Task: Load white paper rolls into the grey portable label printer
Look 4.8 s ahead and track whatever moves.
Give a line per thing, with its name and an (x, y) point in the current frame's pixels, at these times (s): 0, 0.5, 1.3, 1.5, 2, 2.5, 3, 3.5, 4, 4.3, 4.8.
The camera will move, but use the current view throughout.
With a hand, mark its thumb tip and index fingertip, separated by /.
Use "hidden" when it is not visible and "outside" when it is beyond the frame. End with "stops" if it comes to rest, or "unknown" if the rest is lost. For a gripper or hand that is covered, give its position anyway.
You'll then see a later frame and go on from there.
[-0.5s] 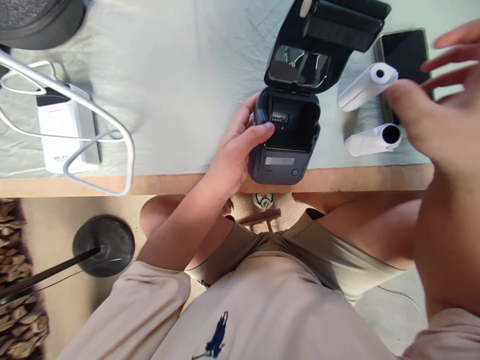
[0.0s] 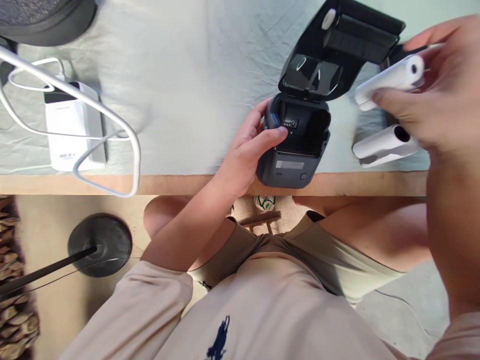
grey portable label printer: (295, 138) (293, 138) (292, 142) (295, 143) (294, 140) (306, 141) (300, 145) (299, 144) stops
white paper roll with narrow core: (390, 82) hidden (320, 112) (338, 117) (310, 136) (312, 150) hidden hidden hidden hidden hidden
left hand: (285, 126)/(288, 103) (290, 129)/(289, 103) (284, 130)/(281, 102) (287, 128)/(285, 104) (287, 121)/(282, 107) (302, 168)/(272, 91) (302, 133)/(278, 94) (250, 116)/(280, 86) (248, 103)/(271, 95) (229, 108)/(249, 94) (229, 125)/(249, 120)
right hand: (371, 105)/(395, 50) (326, 135)/(354, 78) (314, 136)/(312, 117) (315, 135)/(314, 121) (299, 156)/(308, 150) (382, 128)/(446, 57) (302, 150)/(302, 103) (299, 174)/(302, 97) (292, 174)/(306, 104) (296, 153)/(307, 107) (301, 156)/(308, 108)

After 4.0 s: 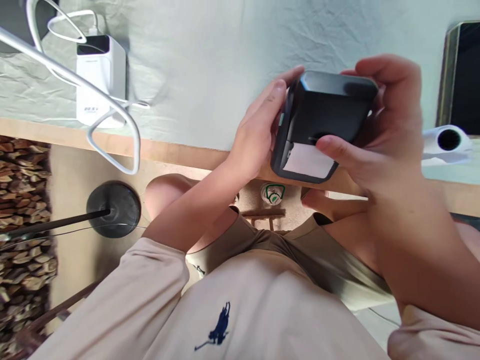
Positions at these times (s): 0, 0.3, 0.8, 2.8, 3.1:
grey portable label printer: (319, 125) (323, 128) (321, 128) (325, 117) (322, 113)
left hand: (276, 69)/(303, 69) (255, 60)/(280, 53) (252, 87)/(275, 82) (282, 81)/(317, 89) (285, 90)/(303, 99)
right hand: (312, 156)/(346, 72) (320, 137)/(342, 87) (325, 138)/(342, 91) (335, 156)/(365, 73) (334, 149)/(373, 44)

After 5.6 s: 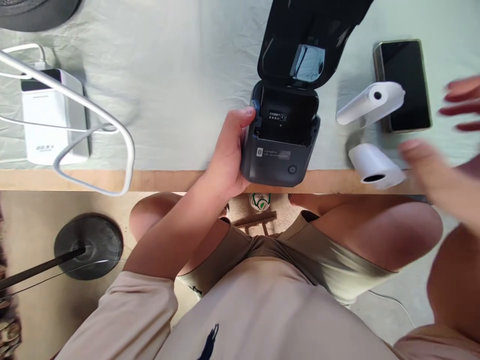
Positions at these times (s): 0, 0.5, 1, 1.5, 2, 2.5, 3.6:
white paper roll with wide black core: (373, 166) (373, 168) (395, 148) (373, 153) (401, 158) (309, 121) hidden
left hand: (252, 107)/(279, 129) (250, 108)/(270, 119) (251, 107)/(276, 124) (252, 107)/(279, 126) (256, 107)/(284, 124) (267, 114)/(272, 120) (283, 146)/(271, 93)

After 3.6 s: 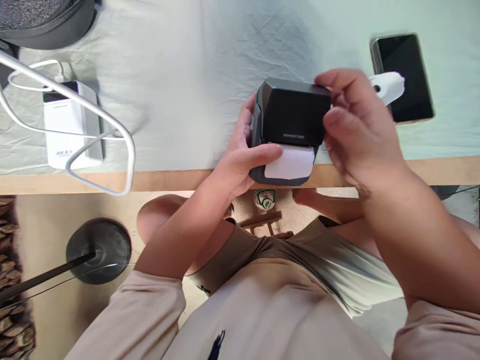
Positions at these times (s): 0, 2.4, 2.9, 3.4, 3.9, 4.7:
grey portable label printer: (289, 130) (288, 137) (291, 135) (285, 137) (283, 139) (295, 134)
white paper roll with narrow core: (384, 90) (384, 90) (384, 90) (388, 73) (325, 104) (302, 142)
white paper roll with wide black core: hidden (378, 155) (346, 134) stops
left hand: (287, 139)/(272, 91) (283, 107)/(283, 109) (288, 103)/(288, 106) (282, 107)/(283, 108) (285, 114)/(282, 108) (293, 153)/(268, 85)

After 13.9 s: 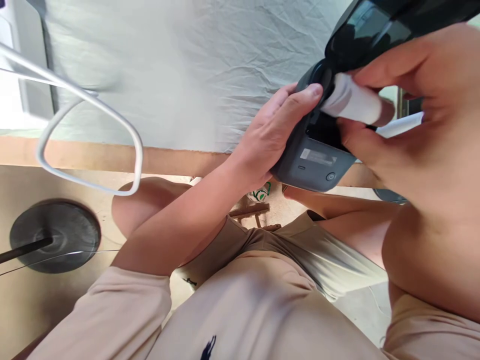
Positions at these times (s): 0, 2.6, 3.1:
grey portable label printer: (319, 135) (328, 131) (315, 132)
white paper roll with narrow core: (359, 101) (338, 118) hidden
left hand: (325, 80)/(317, 104) (320, 76)/(339, 102) (316, 90)/(327, 92)

